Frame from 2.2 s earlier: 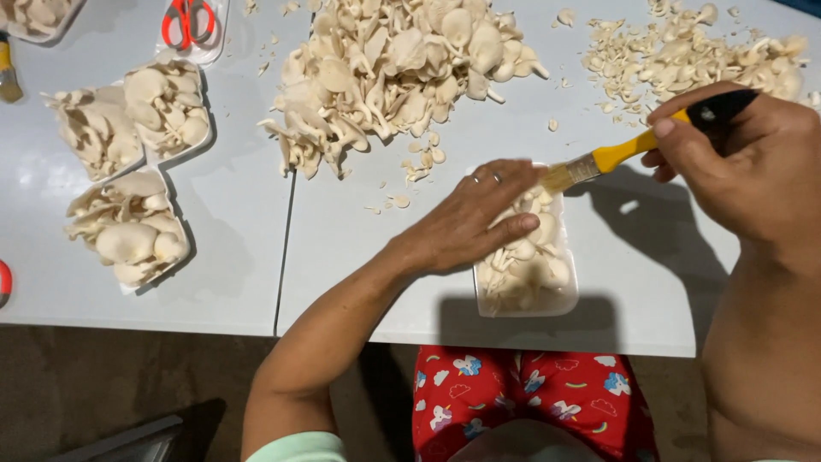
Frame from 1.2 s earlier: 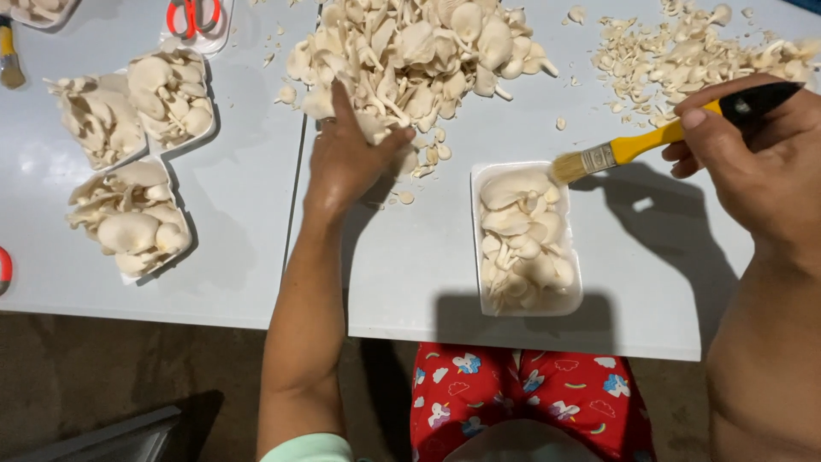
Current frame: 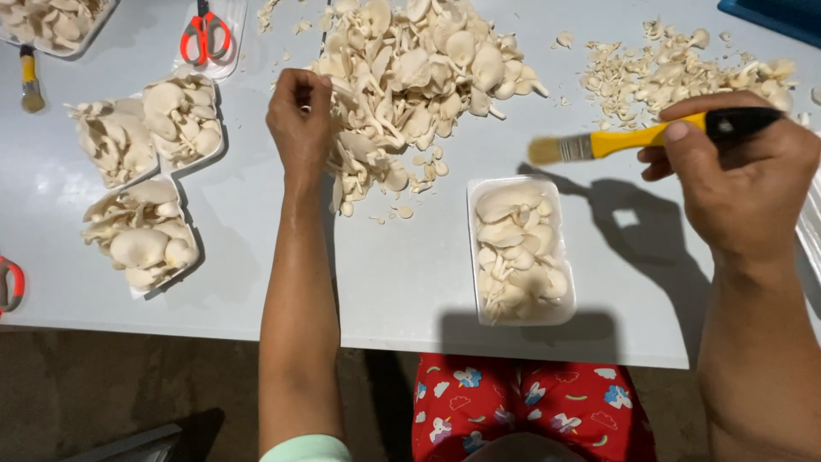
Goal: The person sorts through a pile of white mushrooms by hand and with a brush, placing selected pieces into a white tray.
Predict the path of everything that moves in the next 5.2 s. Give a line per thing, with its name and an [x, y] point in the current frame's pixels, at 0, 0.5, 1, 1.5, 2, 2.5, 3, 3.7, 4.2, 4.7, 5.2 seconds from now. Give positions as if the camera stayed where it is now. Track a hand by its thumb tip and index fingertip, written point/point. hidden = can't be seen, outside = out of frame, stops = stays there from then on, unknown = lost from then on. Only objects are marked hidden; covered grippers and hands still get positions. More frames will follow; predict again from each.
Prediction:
yellow brush with black-tipped handle: [648, 137] [552, 168] [556, 167] [602, 156] [600, 203] [606, 200] [600, 207] [619, 194] [570, 236] [571, 220] [570, 211]
round white oyster mushroom: [321, 87] [447, 121] [462, 130] [477, 140] [529, 178] [526, 180] [523, 179] [530, 189] [516, 176] [507, 155] [515, 161]
left hand: [324, 80]/[322, 90] [430, 123]/[428, 119] [443, 127]/[439, 127] [457, 138]/[451, 136] [510, 184]/[502, 177] [510, 184]/[502, 180] [506, 179]/[499, 176] [511, 182]/[501, 182] [504, 174]/[497, 170] [484, 160]/[478, 154] [491, 166]/[482, 162]
right hand: [671, 119]/[665, 117] [593, 200]/[591, 176] [584, 192]/[579, 170] [592, 165]/[610, 175] [523, 207]/[527, 194] [537, 198]/[533, 187] [542, 191]/[544, 180] [564, 191]/[559, 186] [596, 348]/[552, 295] [512, 328]/[527, 307] [506, 280]/[505, 263]

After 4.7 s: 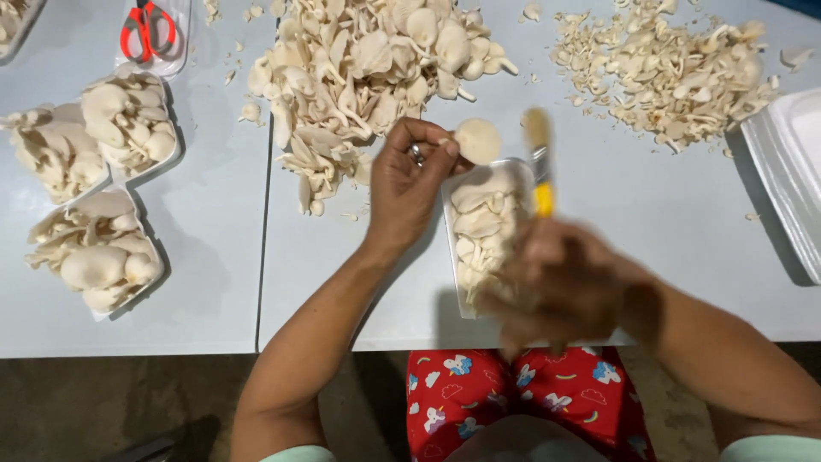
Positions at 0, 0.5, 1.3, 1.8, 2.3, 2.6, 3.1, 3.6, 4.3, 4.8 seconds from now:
yellow brush with black-tipped handle: [544, 208] [543, 196] [565, 204] [563, 195] [583, 189] [579, 189] [605, 174] [688, 155] [599, 165] [582, 194]
round white oyster mushroom: [476, 141] [484, 148] [493, 170] [500, 172] [491, 161] [494, 170] [484, 162] [467, 152] [508, 151] [489, 175]
left hand: [452, 149]/[445, 143] [460, 155]/[450, 151] [481, 177]/[473, 174] [487, 178]/[479, 178] [472, 168]/[465, 165] [483, 179]/[475, 176] [468, 168]/[466, 164] [458, 162]/[449, 155] [470, 189]/[466, 184] [455, 185]/[467, 183]
right hand: [491, 326]/[504, 303] [483, 274]/[480, 256] [511, 177]/[506, 170] [522, 168]/[517, 168] [523, 166]/[519, 160] [508, 174]/[508, 170] [560, 161]/[555, 171] [624, 127]/[617, 104] [536, 164]/[536, 155] [511, 194]/[511, 187]

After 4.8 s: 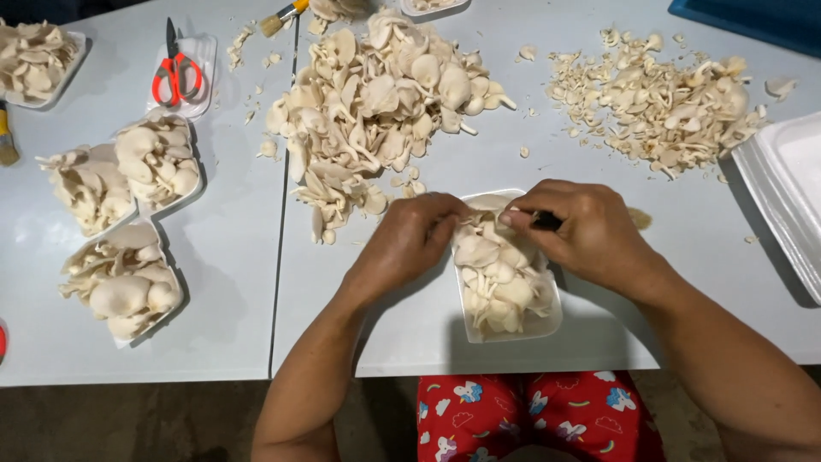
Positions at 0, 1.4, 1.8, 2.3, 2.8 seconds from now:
yellow brush with black-tipped handle: [577, 221] [675, 154] [626, 134] [557, 133] [570, 134]
clump of white oyster mushrooms: [336, 194] [336, 194] [336, 194] [368, 163] [379, 152]
left hand: [457, 214]/[469, 212] [440, 209]/[440, 153] [314, 241]/[268, 175] [383, 196]/[307, 144] [399, 168]/[359, 122]
right hand: [510, 222]/[510, 215] [681, 94]/[662, 119] [629, 101]/[624, 111] [566, 134]/[556, 126] [568, 138]/[569, 128]

